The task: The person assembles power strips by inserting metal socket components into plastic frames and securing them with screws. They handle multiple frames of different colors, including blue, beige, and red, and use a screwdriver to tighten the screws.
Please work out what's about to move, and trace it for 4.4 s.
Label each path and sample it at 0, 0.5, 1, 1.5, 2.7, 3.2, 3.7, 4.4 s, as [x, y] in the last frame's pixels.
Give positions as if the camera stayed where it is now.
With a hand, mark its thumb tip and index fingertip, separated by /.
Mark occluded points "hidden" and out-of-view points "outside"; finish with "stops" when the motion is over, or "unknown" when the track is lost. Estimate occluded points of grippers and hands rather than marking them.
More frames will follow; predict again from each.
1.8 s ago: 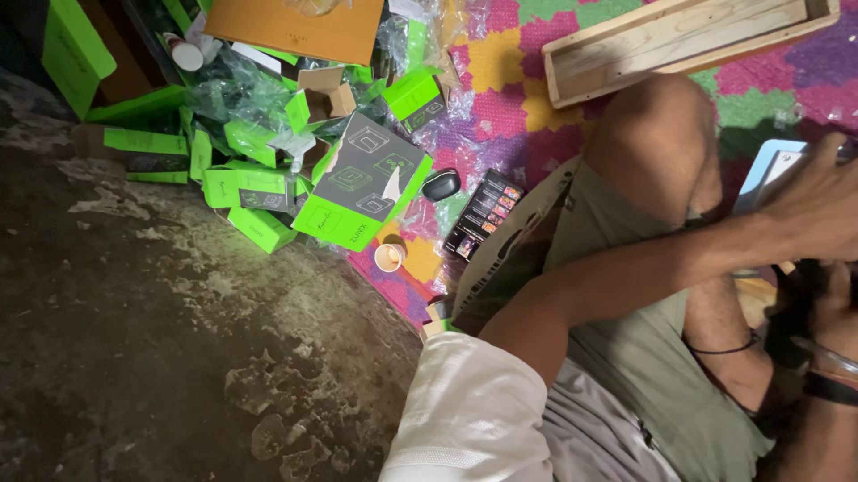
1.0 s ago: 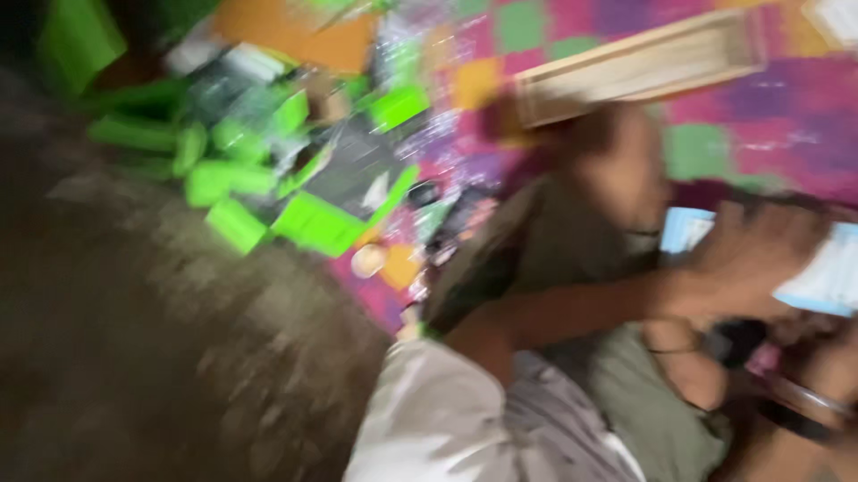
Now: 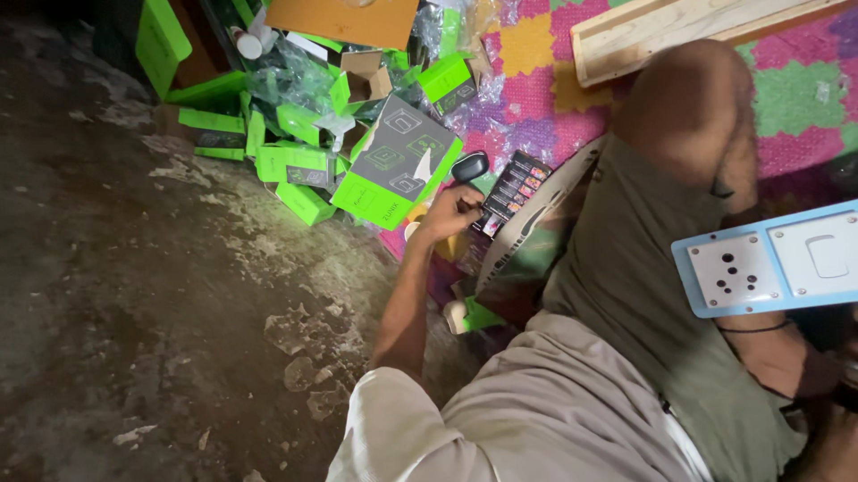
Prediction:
blue power strip faceplate with beige back: [821, 257] [840, 258] outside outside outside outside outside outside
left hand: [479, 214]/[481, 200] [480, 184]/[483, 172] outside [851, 259]/outside outside outside outside outside

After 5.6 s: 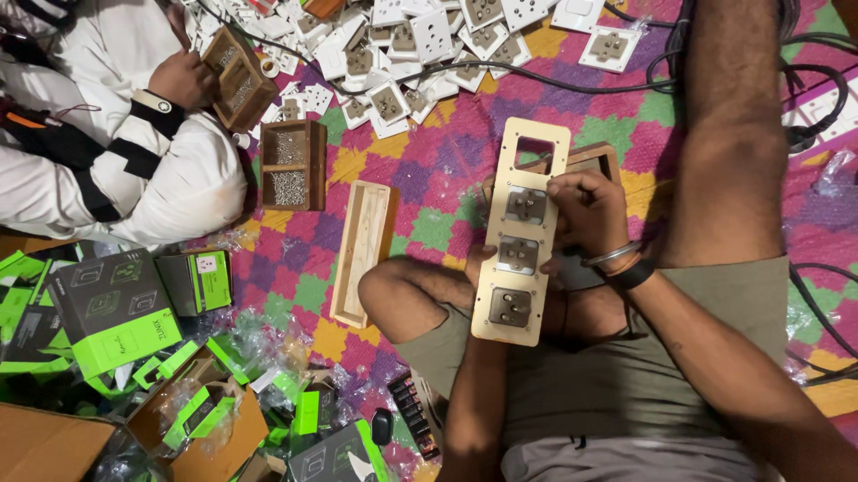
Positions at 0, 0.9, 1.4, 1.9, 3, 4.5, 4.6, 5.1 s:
blue power strip faceplate with beige back: [520, 232] [513, 232] [542, 227] [518, 215] [527, 220] [536, 208] [528, 195] [450, 152]
left hand: [487, 247]/[524, 206] [483, 240]/[526, 196] [509, 246]/[554, 216] [488, 232]/[540, 210] [507, 235]/[531, 214] [545, 257]/[523, 194] [534, 247]/[521, 178] [462, 193]/[415, 144]
right hand: [553, 190]/[553, 190] [567, 194]/[553, 191] [586, 165]/[582, 170] [584, 213]/[591, 215] [561, 210]/[555, 214] [596, 167]/[583, 179] [606, 142]/[594, 164] outside

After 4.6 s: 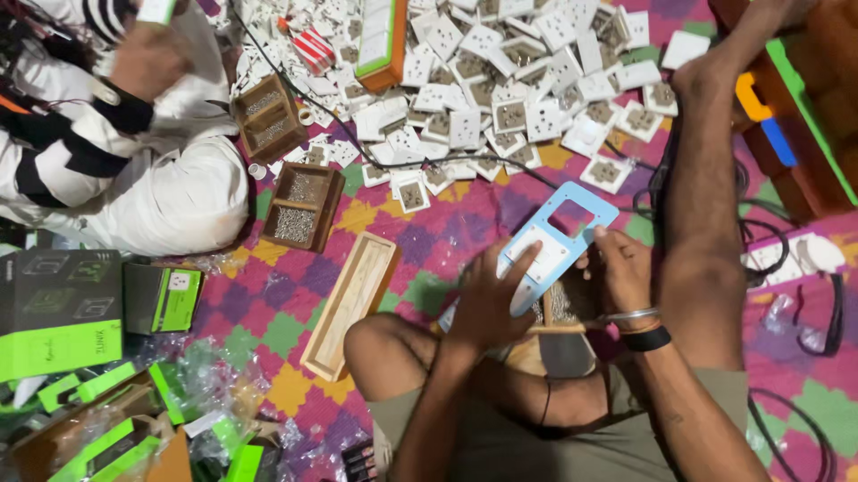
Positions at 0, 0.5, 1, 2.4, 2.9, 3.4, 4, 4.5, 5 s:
blue power strip faceplate with beige back: [528, 265] [461, 215] [461, 233] [506, 250] [490, 319] [472, 344] [477, 340] [474, 347] [480, 349]
white square socket module: [543, 119] [543, 119] [532, 146] [538, 217] [487, 312] [477, 324] [482, 323] [474, 328] [482, 332]
left hand: [528, 314]/[527, 249] [465, 254]/[431, 202] [459, 265]/[438, 208] [491, 305]/[470, 239] [489, 372]/[444, 306] [505, 324]/[459, 295] [517, 315]/[471, 290] [505, 327]/[466, 294] [511, 339]/[476, 298]
right hand: [601, 231]/[588, 248] [558, 106]/[576, 99] [560, 159]/[560, 155] [566, 224]/[578, 206] [558, 251]/[540, 246] [543, 272]/[521, 262] [520, 293]/[487, 264] [549, 278]/[531, 256] [558, 275]/[553, 266]

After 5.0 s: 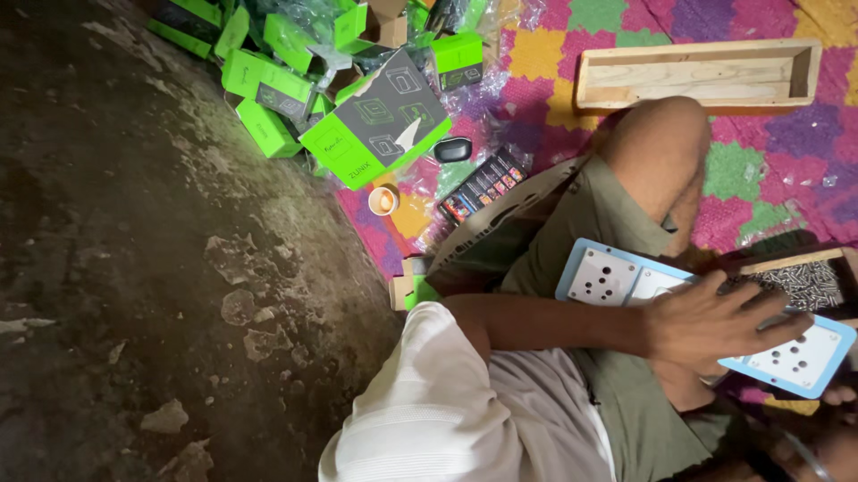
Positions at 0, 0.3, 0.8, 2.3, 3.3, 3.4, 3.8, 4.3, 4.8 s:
blue power strip faceplate with beige back: [705, 319] [698, 316] [724, 324] [721, 334] [720, 329] [720, 328] [724, 342] [720, 330] [724, 346]
white square socket module: [796, 355] [815, 355] [845, 377] [852, 370] [844, 371] [845, 369] [849, 391] [837, 375] [833, 392]
left hand: [729, 351]/[812, 317] [745, 337]/[812, 311] [765, 376]/outside [764, 379]/[855, 316] [749, 379]/[848, 322] [748, 377]/[846, 322] [743, 399]/[853, 342] [744, 382]/[846, 337] [753, 395]/[856, 354]
right hand: [832, 386]/[839, 374] outside [830, 422]/[840, 418] [800, 321]/[778, 325] outside outside [824, 425]/[827, 420] [828, 439]/[823, 426] [759, 402]/[773, 397]

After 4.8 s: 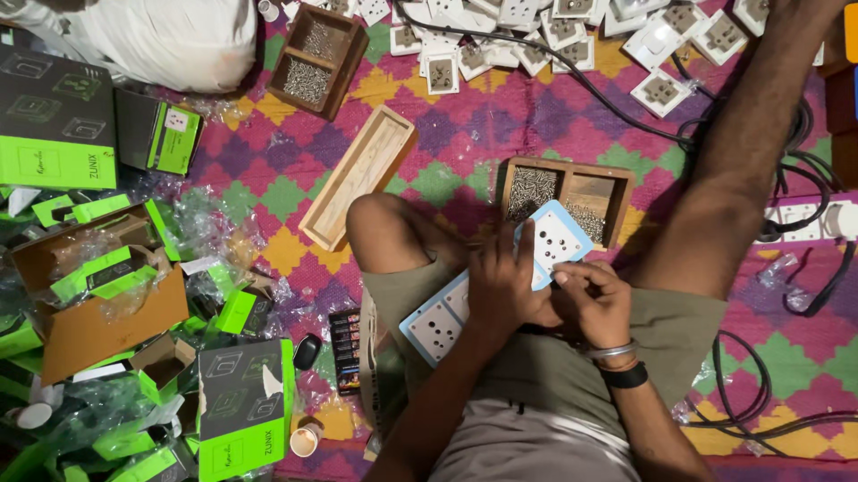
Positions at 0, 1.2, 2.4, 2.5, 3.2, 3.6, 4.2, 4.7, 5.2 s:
blue power strip faceplate with beige back: [496, 284] [492, 282] [479, 282] [480, 284] [491, 291] [487, 289] [497, 304] [478, 275] [483, 293]
white square socket module: [554, 241] [532, 234] [527, 235] [533, 241] [548, 252] [550, 254] [565, 277] [521, 235] [540, 253]
left hand: [546, 283]/[526, 219] [529, 279]/[489, 214] [518, 278]/[485, 217] [520, 287]/[492, 220] [523, 291]/[511, 228] [528, 296]/[515, 230] [548, 317]/[532, 243] [520, 276]/[478, 216] [525, 293]/[496, 225]
right hand: [559, 278]/[559, 267] [587, 224]/[577, 221] [578, 205]/[575, 202] [599, 197]/[596, 194] [581, 264]/[581, 259] [626, 249]/[621, 241] [582, 255]/[589, 240] [540, 234]/[543, 225] [589, 219]/[586, 212]

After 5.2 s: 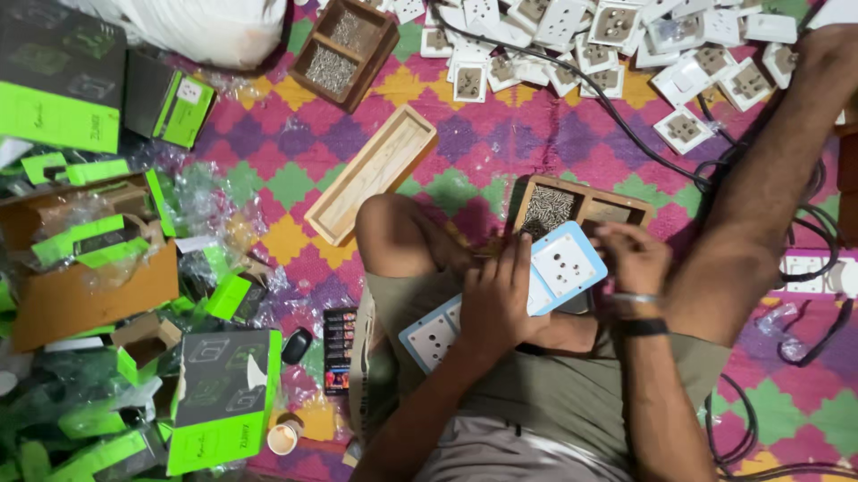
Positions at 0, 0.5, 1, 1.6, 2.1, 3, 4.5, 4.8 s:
blue power strip faceplate with beige back: [503, 299] [506, 309] [505, 310] [507, 293] [510, 300] [521, 317] [512, 301] [511, 301]
white square socket module: [564, 264] [572, 279] [573, 284] [571, 266] [575, 269] [566, 252] [565, 244] [562, 244]
left hand: [544, 302]/[523, 232] [572, 333]/[540, 249] [564, 328]/[543, 248] [554, 289]/[534, 246] [544, 265]/[535, 250] [552, 302]/[588, 248] [526, 262]/[572, 259] [524, 260]/[570, 255]
right hand: [608, 232]/[606, 225] [562, 281]/[562, 272] [558, 275]/[582, 244] [605, 266]/[598, 259] [612, 270]/[607, 260] [619, 249]/[603, 248] [591, 246]/[585, 246] [587, 243]/[584, 243]

